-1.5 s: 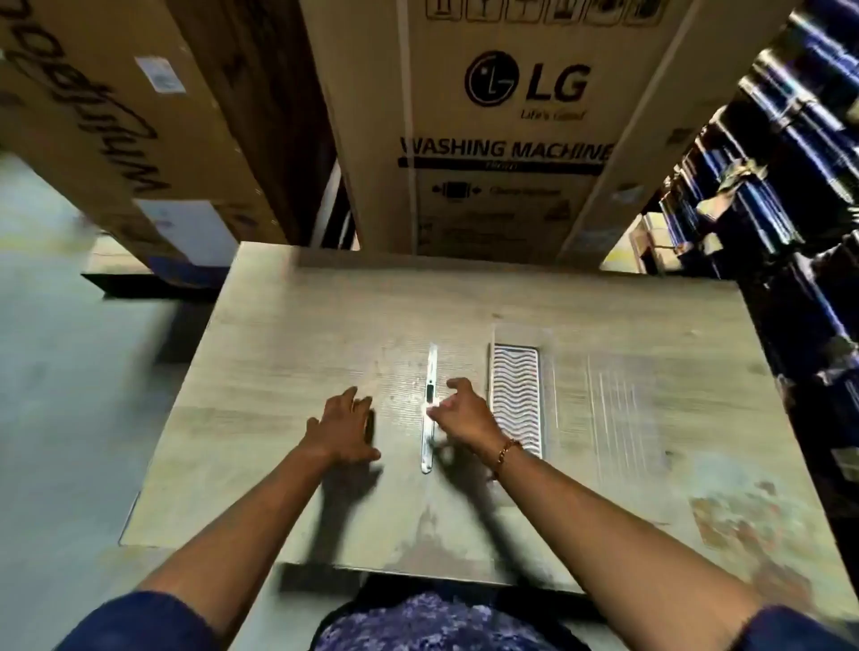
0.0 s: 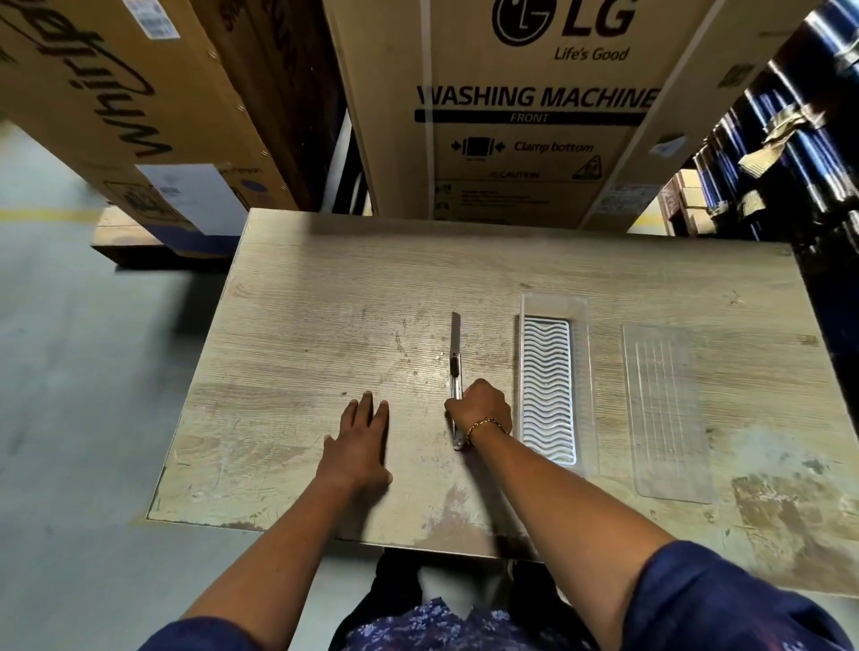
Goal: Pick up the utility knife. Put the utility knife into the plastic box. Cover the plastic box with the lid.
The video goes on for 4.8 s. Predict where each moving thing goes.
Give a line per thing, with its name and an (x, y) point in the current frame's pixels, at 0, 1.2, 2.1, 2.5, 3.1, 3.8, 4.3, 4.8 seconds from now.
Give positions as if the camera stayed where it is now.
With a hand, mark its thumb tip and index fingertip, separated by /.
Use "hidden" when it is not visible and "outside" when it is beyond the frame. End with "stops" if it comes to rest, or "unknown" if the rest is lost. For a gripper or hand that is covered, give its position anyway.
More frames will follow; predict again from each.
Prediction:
silver utility knife: (456, 380) (566, 277) (653, 378) (639, 394) (627, 349) (539, 389) (544, 399) (544, 399)
clear plastic lid: (667, 411) (667, 411) (667, 411) (667, 411) (667, 411) (667, 411) (692, 397) (700, 416)
left hand: (385, 477)/(380, 399) (419, 461)/(407, 414) (449, 456)/(437, 401) (451, 463)/(442, 403) (451, 464)/(442, 401) (448, 474)/(435, 416) (465, 460)/(451, 419) (529, 407)/(520, 386)
right hand: (452, 405)/(464, 400) (571, 290)/(552, 297) (672, 371)/(688, 385) (664, 385)/(651, 388) (625, 376)/(613, 338) (550, 391)/(545, 392) (639, 395)/(659, 387) (709, 439)/(719, 439)

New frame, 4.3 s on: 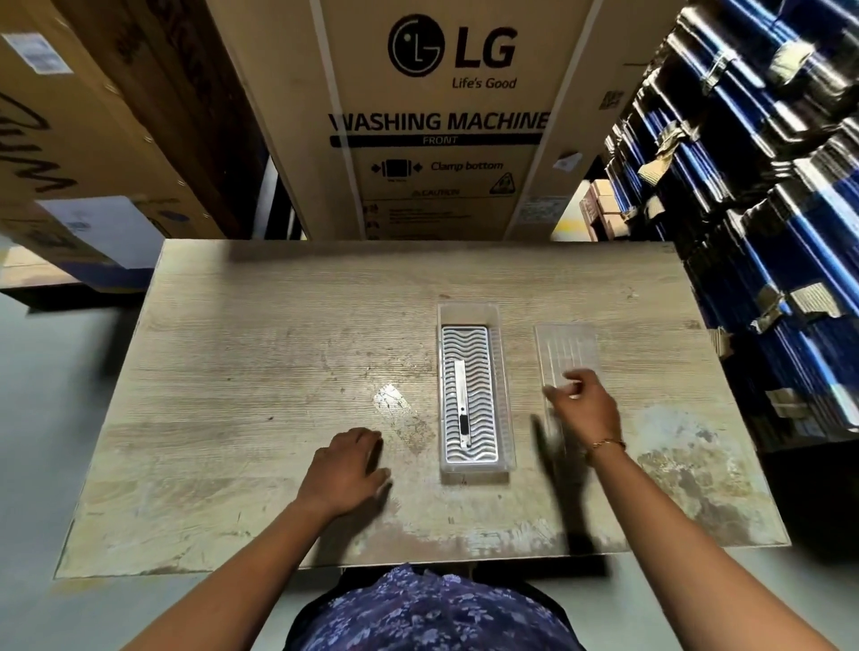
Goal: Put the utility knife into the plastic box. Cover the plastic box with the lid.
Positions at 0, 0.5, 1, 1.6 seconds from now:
clear plastic lid: (572, 384) (615, 403) (564, 378) (529, 388)
left hand: (390, 469)/(377, 430) (443, 410)/(436, 391) (454, 396)/(447, 378) (455, 414)/(433, 386)
right hand: (543, 387)/(563, 378) (609, 420)/(618, 419) (514, 393)/(522, 384) (501, 411)/(509, 390)

